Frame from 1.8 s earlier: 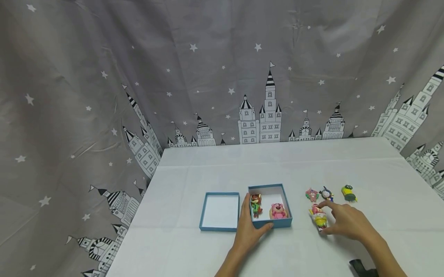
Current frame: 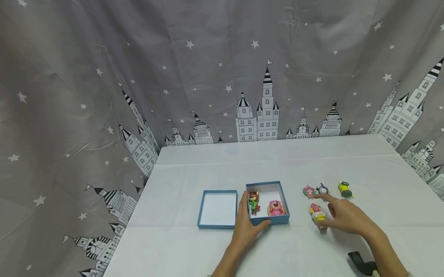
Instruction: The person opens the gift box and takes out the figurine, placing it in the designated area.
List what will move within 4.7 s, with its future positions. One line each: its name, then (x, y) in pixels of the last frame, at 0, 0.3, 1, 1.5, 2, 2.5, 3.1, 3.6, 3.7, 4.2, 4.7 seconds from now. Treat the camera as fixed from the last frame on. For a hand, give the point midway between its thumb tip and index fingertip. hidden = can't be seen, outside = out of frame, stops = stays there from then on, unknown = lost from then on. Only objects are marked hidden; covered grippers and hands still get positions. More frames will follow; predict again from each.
fox figurine in green shirt: (253, 202) (253, 202) (253, 202) (254, 203) (255, 204) (259, 203) (288, 190) (335, 200) (338, 206) (339, 217) (340, 217)
right hand: (304, 209) (275, 198) (244, 201) (245, 202) (246, 202) (249, 202) (280, 190) (324, 199) (326, 204) (329, 215) (330, 215)

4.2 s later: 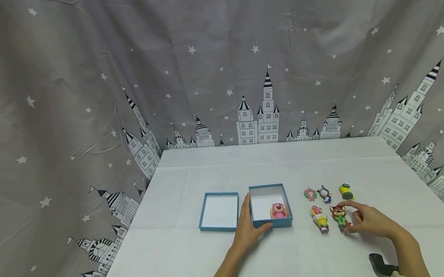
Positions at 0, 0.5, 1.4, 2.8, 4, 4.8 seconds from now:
right hand: (330, 216) (331, 217) (279, 205) (267, 207) (265, 205) (265, 204)

